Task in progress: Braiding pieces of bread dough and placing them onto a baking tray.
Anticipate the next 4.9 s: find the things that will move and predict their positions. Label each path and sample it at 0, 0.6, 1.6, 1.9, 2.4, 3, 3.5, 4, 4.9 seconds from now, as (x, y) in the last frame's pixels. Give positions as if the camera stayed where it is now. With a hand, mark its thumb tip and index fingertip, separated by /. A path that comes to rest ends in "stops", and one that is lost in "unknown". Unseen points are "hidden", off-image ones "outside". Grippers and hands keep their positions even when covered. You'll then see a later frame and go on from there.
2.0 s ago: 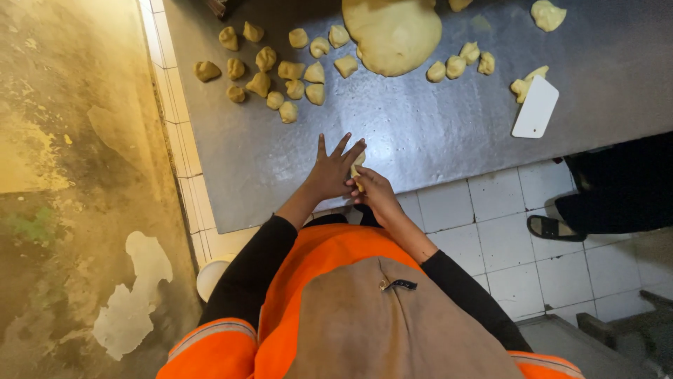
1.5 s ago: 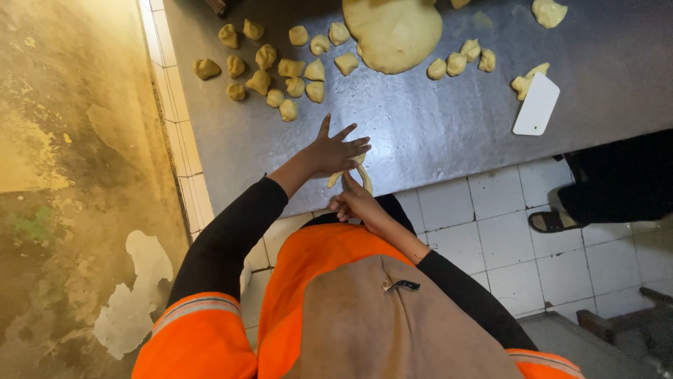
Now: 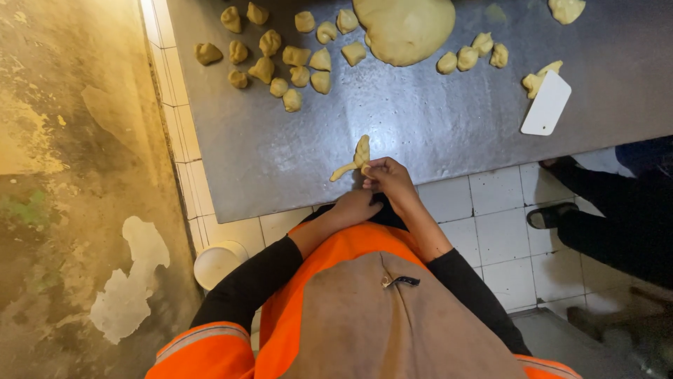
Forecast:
left hand: (381, 207)/(376, 194) (340, 181)/(343, 167) (344, 162)/(344, 163) (368, 195)/(367, 185) (376, 224)/(372, 207) (361, 190)/(371, 172) (359, 193)/(368, 171) (349, 190)/(349, 181) (358, 209)/(366, 196)
right hand: (368, 169)/(368, 167) (362, 187)/(352, 174) (373, 185)/(359, 173) (377, 182)/(381, 163) (369, 187)/(367, 186) (363, 198)/(363, 193) (372, 198)/(375, 186) (377, 195)/(363, 177) (371, 194)/(374, 193)

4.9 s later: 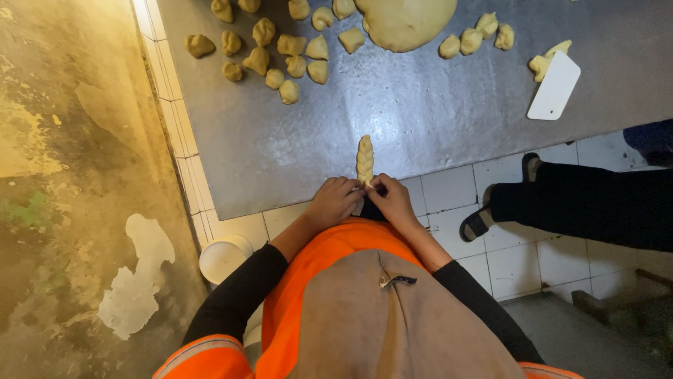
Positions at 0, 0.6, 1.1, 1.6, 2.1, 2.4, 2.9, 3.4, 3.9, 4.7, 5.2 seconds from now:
braided dough: (365, 161) (363, 161) (365, 163) (363, 163) (364, 163) (363, 165) (362, 173) (346, 121) hidden hidden hidden
small dough piece: (232, 71) (232, 71) (232, 71) (232, 71) (232, 71) (232, 71) (232, 71) (232, 71) (232, 71) (232, 71) (216, 68)
left hand: (355, 205)/(363, 192) (356, 191)/(354, 184) (351, 200)/(358, 189) (355, 201)/(357, 191) (351, 190)/(352, 182) (356, 192)/(345, 178) (362, 153)/(365, 147) (280, 132)/(280, 124) unknown
right hand: (367, 189)/(371, 188) (364, 200)/(361, 189) (369, 193)/(375, 188) (364, 195)/(361, 195) (364, 193)/(358, 196) (361, 194)/(355, 196) (364, 199)/(360, 200) (384, 136)/(388, 133) unknown

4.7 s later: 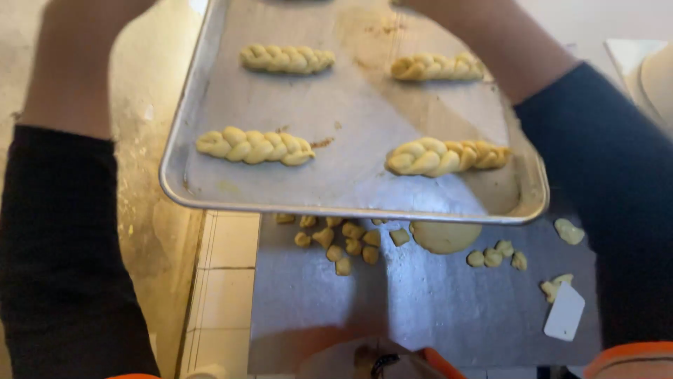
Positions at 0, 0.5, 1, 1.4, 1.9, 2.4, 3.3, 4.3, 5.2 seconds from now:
small dough piece: (302, 240) (300, 223) (399, 309) (406, 315) (413, 322) (421, 329) hidden (421, 307) (424, 325)

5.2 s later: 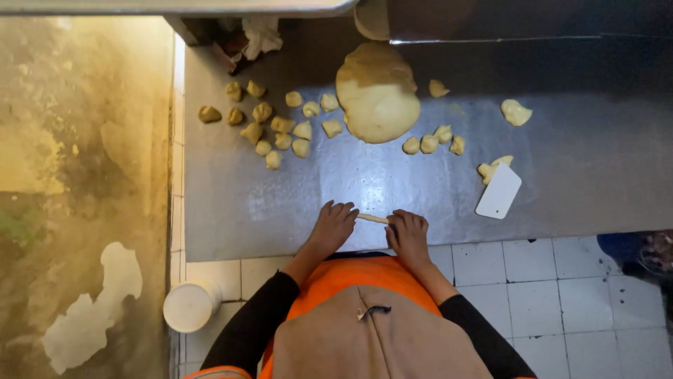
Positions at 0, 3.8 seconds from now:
left hand: (348, 223)/(356, 208) outside

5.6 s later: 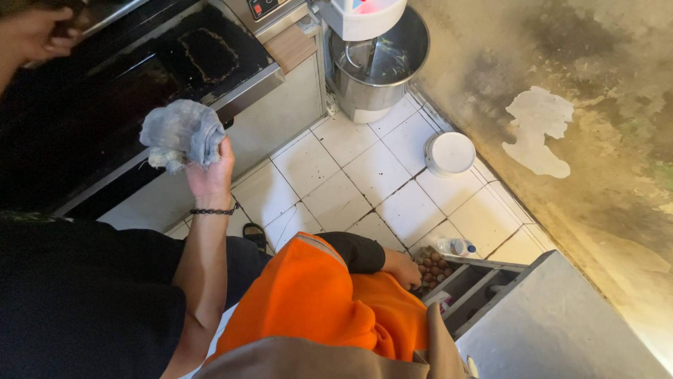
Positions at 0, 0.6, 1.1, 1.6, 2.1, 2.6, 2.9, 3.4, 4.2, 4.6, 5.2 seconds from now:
small dough piece: hidden hidden hidden outside outside outside outside outside outside (423, 335) (422, 325)
left hand: (424, 291)/(443, 296) (411, 295)/(413, 292) outside outside outside outside outside outside outside (474, 371)/(475, 373) (482, 356)/(487, 361)

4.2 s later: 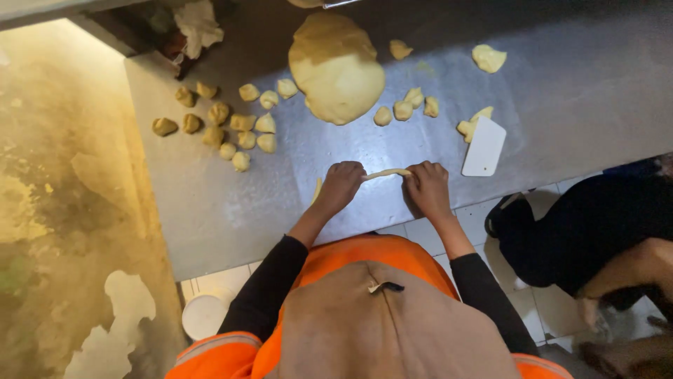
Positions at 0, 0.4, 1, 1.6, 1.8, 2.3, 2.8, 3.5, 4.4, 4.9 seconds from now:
small dough piece: (386, 173) (336, 205) (331, 211) (331, 211) (331, 211) hidden hidden hidden hidden hidden
left hand: (364, 180)/(363, 175) (323, 183)/(322, 179) (308, 189)/(306, 183) (317, 191)/(318, 172) (327, 183)/(334, 171) (358, 202)/(370, 191) (391, 214)/(400, 194) (413, 188)/(425, 163) (393, 175)/(404, 155) (390, 179)/(402, 160)
right hand: (407, 177)/(408, 172) (344, 228)/(347, 224) (344, 154)/(347, 146) (386, 192)/(385, 189) (379, 204)/(387, 183) (380, 148)/(407, 129) (356, 214)/(376, 186) (367, 188)/(404, 156) (397, 176)/(410, 159) (396, 182)/(411, 166)

